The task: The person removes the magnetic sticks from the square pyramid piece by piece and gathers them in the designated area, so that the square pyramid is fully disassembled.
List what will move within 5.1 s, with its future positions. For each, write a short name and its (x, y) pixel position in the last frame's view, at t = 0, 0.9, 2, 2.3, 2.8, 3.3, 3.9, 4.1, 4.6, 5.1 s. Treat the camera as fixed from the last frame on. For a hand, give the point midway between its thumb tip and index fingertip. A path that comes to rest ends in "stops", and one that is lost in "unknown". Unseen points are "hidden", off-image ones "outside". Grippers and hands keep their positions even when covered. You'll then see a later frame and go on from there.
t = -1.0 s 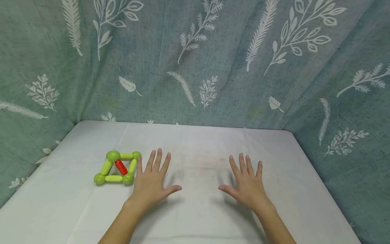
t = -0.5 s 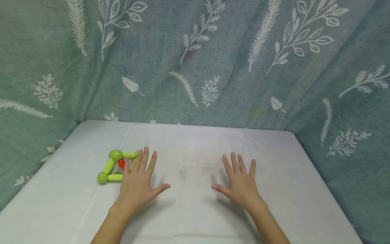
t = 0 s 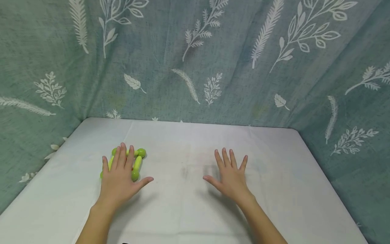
green magnetic stick-and-ball structure: (124, 165) (124, 165) (124, 165) (124, 166) (130, 169) (136, 170) (148, 169) (153, 169) (164, 170) (174, 172)
green magnetic ball: (119, 153) (119, 153) (119, 154) (119, 156) (126, 159) (133, 159) (145, 159) (150, 158) (162, 159) (173, 161)
red magnetic stick: (126, 164) (126, 164) (127, 165) (128, 166) (135, 168) (141, 169) (154, 169) (159, 168) (170, 170) (181, 172)
left hand: (136, 162) (100, 164) (100, 175) (100, 177) (106, 180) (114, 180) (125, 181) (131, 181) (142, 182) (153, 184)

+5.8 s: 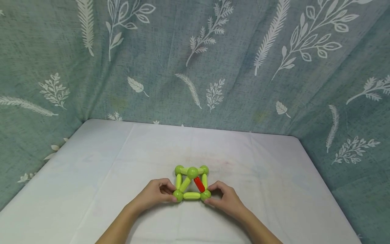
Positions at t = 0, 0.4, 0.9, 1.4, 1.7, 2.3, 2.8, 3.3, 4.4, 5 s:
green magnetic stick-and-ball structure: (192, 183) (198, 189) (201, 193) (203, 196) (204, 197) (203, 198) (203, 199) (204, 200) stops
green magnetic ball: (193, 173) (199, 178) (201, 182) (203, 186) (204, 186) (204, 186) (205, 187) (206, 185) (212, 179) (209, 183)
red magnetic stick: (199, 184) (206, 191) (208, 195) (212, 203) (213, 204) hidden hidden hidden (214, 200) (213, 202)
left hand: (169, 196) (175, 201) (186, 193) (191, 195) (193, 196) (188, 182) (189, 186) (192, 192) (191, 188) (199, 179)
right hand: (198, 195) (206, 203) (209, 198) (194, 186) (194, 187) (194, 187) (195, 187) (197, 185) (199, 180) (198, 182)

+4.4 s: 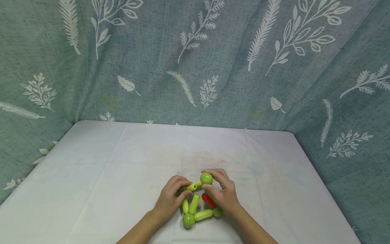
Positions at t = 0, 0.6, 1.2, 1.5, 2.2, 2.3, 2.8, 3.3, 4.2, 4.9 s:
green magnetic stick-and-ball structure: (199, 201) (198, 202) (198, 204) (199, 204) (197, 200) (197, 200) (195, 192) stops
green magnetic ball: (207, 179) (203, 183) (202, 185) (203, 184) (203, 177) (201, 177) (192, 171) (193, 172) (224, 152) (233, 144)
red magnetic stick: (208, 201) (208, 202) (208, 204) (208, 204) (205, 191) (205, 189) (204, 180) stops
lime green magnetic stick: hidden hidden hidden hidden (195, 178) (194, 178) hidden hidden (187, 173) (187, 173)
left hand: (185, 188) (194, 178) (199, 181) (200, 183) (191, 177) (192, 177) (184, 174) stops
right hand: (193, 180) (192, 182) (191, 184) (193, 184) (193, 177) (192, 177) (183, 171) (184, 174) (215, 152) (224, 143)

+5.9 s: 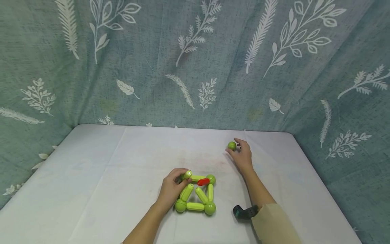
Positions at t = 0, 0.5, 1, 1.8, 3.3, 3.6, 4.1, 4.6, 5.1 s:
red magnetic stick: (204, 182) (203, 182) (203, 182) (209, 169) (238, 161) (236, 161) (233, 162) stops
right hand: (223, 144) (212, 154) (195, 181) (200, 169) (229, 159) (227, 160) (223, 162) (224, 160) (220, 160)

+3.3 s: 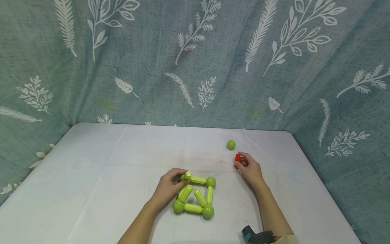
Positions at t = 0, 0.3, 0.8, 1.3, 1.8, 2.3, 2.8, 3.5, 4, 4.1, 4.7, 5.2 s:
lime green magnetic stick: (187, 176) (187, 175) (188, 175) (187, 175) (187, 176) (191, 176) (196, 174) (205, 172) (208, 170) (208, 169) (226, 156) (246, 154)
lime green magnetic stick: (186, 193) (186, 193) (186, 193) (186, 193) (187, 193) (188, 193) (190, 189) (192, 180) stops
left hand: (182, 177) (182, 177) (182, 177) (182, 177) (182, 177) (183, 175) (183, 185) (183, 181) stops
right hand: (228, 158) (226, 159) (222, 161) (223, 159) (219, 158) (225, 154) (210, 167) (199, 171) (198, 169) (198, 168) (215, 155) (236, 152)

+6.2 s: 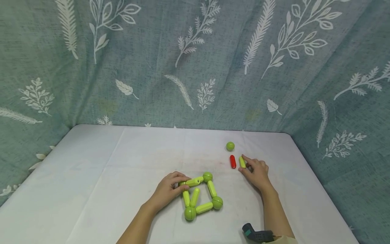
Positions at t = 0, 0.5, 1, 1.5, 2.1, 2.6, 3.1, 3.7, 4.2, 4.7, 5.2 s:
green magnetic stick-and-ball structure: (200, 195) (202, 192) (208, 193) (207, 193) (208, 193) (208, 194) (208, 193) (208, 194) (208, 194) (206, 190) (204, 190)
lime green magnetic stick: (193, 183) (198, 178) (209, 177) (211, 172) (219, 163) (245, 153) (252, 162) stops
left hand: (183, 182) (181, 179) (189, 190) (188, 186) (188, 186) (188, 185) (188, 185) (188, 185) (188, 185) (184, 179) (181, 175)
right hand: (233, 161) (212, 165) (202, 176) (201, 173) (209, 162) (238, 152) (243, 160) (244, 161) (243, 161) (235, 157) (206, 172)

